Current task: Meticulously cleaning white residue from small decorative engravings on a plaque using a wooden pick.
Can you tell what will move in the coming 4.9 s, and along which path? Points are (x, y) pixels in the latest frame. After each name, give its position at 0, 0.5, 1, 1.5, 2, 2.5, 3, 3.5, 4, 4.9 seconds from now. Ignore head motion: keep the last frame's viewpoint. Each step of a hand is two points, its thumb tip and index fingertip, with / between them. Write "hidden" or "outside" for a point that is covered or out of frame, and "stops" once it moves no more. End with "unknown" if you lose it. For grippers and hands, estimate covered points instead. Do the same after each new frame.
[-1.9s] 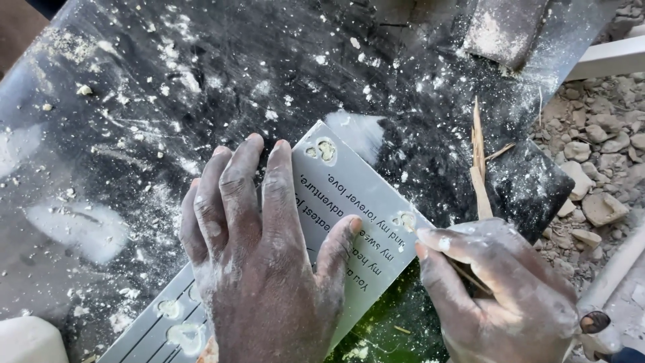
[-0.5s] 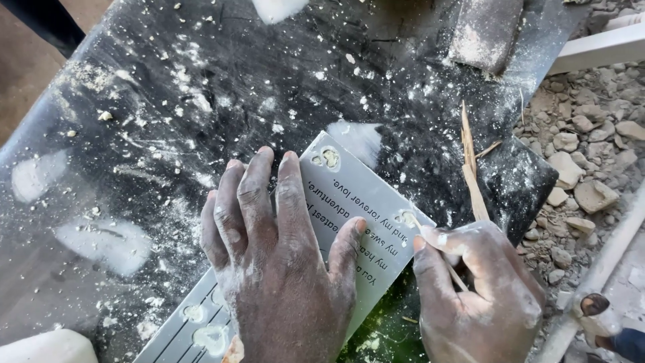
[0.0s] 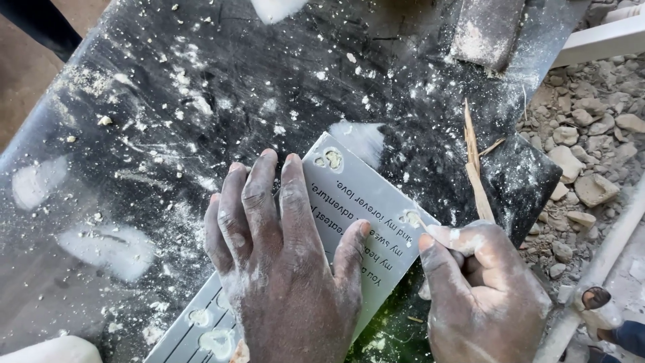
thin wooden pick: (435, 240) (437, 238) (455, 274) (436, 178) (373, 136) (366, 126) (368, 126) (369, 121) (364, 121) (373, 135)
right hand: (428, 236)/(433, 246) (430, 236)/(435, 243) (451, 290)/(448, 265) (438, 174)/(422, 167) (376, 145)/(366, 139) (357, 144)/(362, 146) (356, 145)/(356, 146) (364, 136)/(372, 137) (359, 138)/(361, 128) (356, 141)/(358, 143)

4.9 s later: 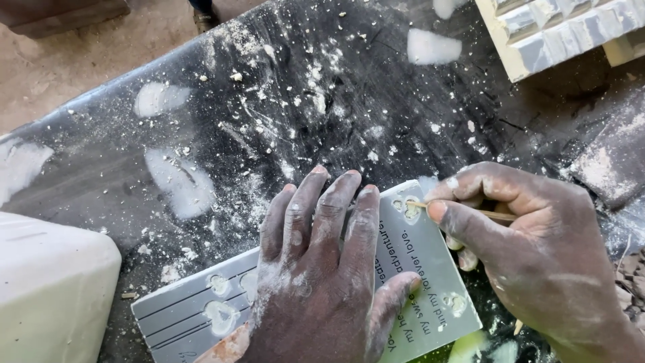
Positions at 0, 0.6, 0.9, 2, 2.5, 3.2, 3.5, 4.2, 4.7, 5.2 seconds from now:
thin wooden pick: (456, 209) (483, 220) (465, 235) (457, 233) (446, 243) (422, 250) (415, 245) (414, 237) (415, 230) (416, 228)
left hand: (419, 280)/(371, 194) (420, 278)/(368, 196) (417, 276)/(363, 195) (412, 273)/(357, 191) (415, 279)/(359, 192) (383, 256)/(355, 185) (384, 249)/(359, 182) (356, 225)/(358, 181) (363, 237)/(358, 182) (361, 235)/(357, 181)
right hand: (437, 206)/(435, 208) (464, 221)/(462, 207) (443, 228)/(464, 221) (443, 229)/(460, 227) (435, 232)/(449, 237) (410, 240)/(423, 244) (410, 238)/(420, 241) (418, 234)/(420, 238) (415, 230)/(422, 242) (420, 224)/(426, 236)

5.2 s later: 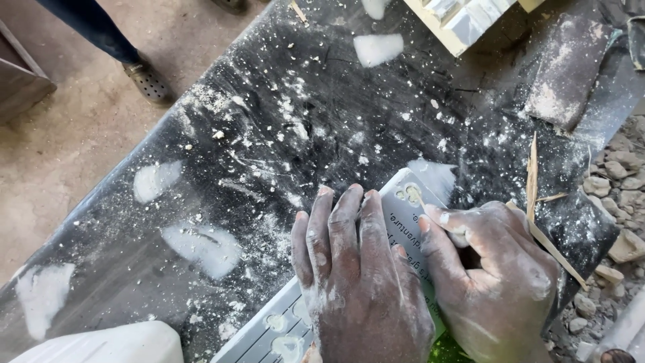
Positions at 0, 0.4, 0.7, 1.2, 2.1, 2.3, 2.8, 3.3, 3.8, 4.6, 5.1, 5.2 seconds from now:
gray engraved plaque: (349, 306) (349, 306) (349, 306) (349, 306) (349, 306) (349, 306) (378, 313) (406, 282) (412, 296) stops
thin wooden pick: (428, 214) (434, 211) (436, 212) (441, 238) (432, 253) (433, 256) (445, 276) (415, 288) (403, 296) (399, 297) (400, 289) (398, 288)
flat reddish-brown rectangular block: (311, 356) (311, 356) (311, 356) (311, 356) outside outside outside stops
left hand: (392, 241)/(369, 196) (398, 243)/(374, 197) (404, 241)/(374, 194) (424, 288)/(404, 239) outside outside outside/(326, 362) outside/(356, 340) (366, 326)/(359, 330) (370, 318)/(362, 331) stops
right hand: (430, 209)/(439, 218) (442, 220)/(449, 210) (437, 213)/(444, 211) (451, 240)/(458, 228) (451, 260)/(454, 246) (454, 270)/(456, 249) (452, 293)/(441, 267) (432, 309)/(435, 280) (422, 316)/(406, 292) (416, 305)/(410, 290) (413, 283)/(411, 272) (410, 293)/(410, 275)

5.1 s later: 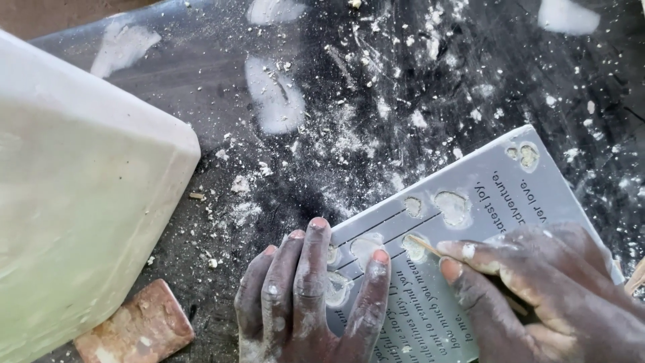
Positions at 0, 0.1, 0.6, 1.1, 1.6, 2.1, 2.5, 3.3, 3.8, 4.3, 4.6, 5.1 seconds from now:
thin wooden pick: (435, 252) (433, 250) (430, 256) (444, 252) (440, 260) (442, 259) (443, 258) (442, 253) (432, 242) (426, 238) (440, 249) (444, 256)
left hand: (382, 260)/(381, 251) (385, 256)/(382, 250) (385, 256)/(379, 248) (386, 267)/(381, 251) (387, 265)/(377, 251) (387, 264)/(379, 251) (386, 273)/(381, 250) (387, 253)/(359, 235) (387, 254)/(366, 241) (387, 252)/(351, 235) (385, 256)/(381, 244) (384, 258)/(378, 244)
right hand: (457, 253)/(460, 241) (446, 262)/(456, 245) (442, 275)/(451, 243) (450, 250)/(474, 251) (452, 279)/(465, 257) (460, 293)/(475, 259) (466, 301)/(460, 263) (456, 275)/(467, 270) (460, 271)/(459, 243) (455, 274)/(447, 229) (483, 284)/(454, 260) (465, 305)/(452, 249)

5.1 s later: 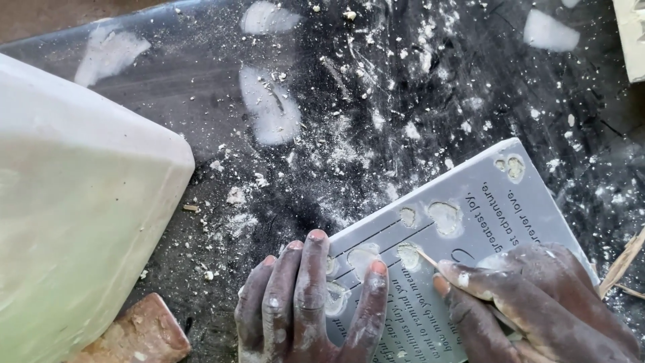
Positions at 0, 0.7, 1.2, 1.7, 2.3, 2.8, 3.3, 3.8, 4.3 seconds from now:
gray engraved plaque: (435, 277) (435, 277) (435, 277) (435, 277) (435, 279) (414, 267) (468, 279) (465, 261) (465, 261)
thin wooden pick: (434, 264) (422, 253) (419, 256) (441, 279) (438, 302) (547, 294) (515, 320) (469, 325) (471, 333)
left hand: (380, 272)/(375, 261) (379, 275)/(379, 264) (385, 272)/(379, 259) (378, 278)/(384, 262) (377, 285)/(358, 258) (359, 327)/(363, 304) outside (394, 352)/(411, 325) outside/(416, 330)
right hand: (455, 311)/(443, 258) (463, 294)/(440, 252) (445, 293)/(440, 253) (454, 295)/(459, 297) (442, 300)/(448, 307) (561, 304)/(548, 292) (518, 325)/(547, 324) (471, 331)/(474, 344) (477, 315)/(469, 340)

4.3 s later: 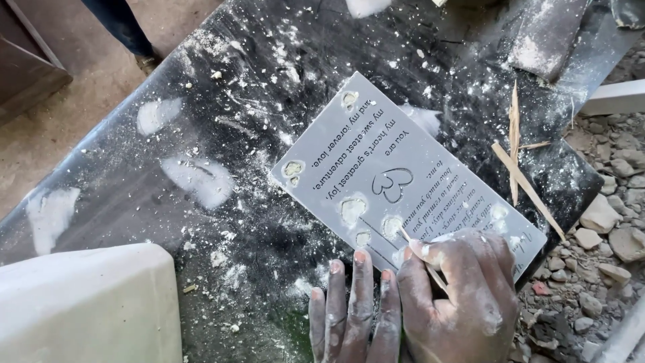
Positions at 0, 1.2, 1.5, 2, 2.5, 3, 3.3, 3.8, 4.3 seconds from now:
thin wooden pick: (421, 256) (413, 220) (408, 218) (417, 218) (407, 214) (413, 225) (407, 224) (403, 227) (415, 220)
left hand: (394, 313)/(393, 276) (400, 290)/(392, 269) (407, 294)/(394, 265) (400, 285)/(391, 264) (396, 277)/(389, 259) stops
right hand: (419, 241)/(423, 262) (429, 232)/(436, 234) (431, 226)/(422, 219) (414, 222)/(427, 223) (420, 220)/(417, 211) (421, 246)/(422, 219) (413, 227)/(418, 226) (412, 240)/(415, 225) (412, 225)/(425, 220)

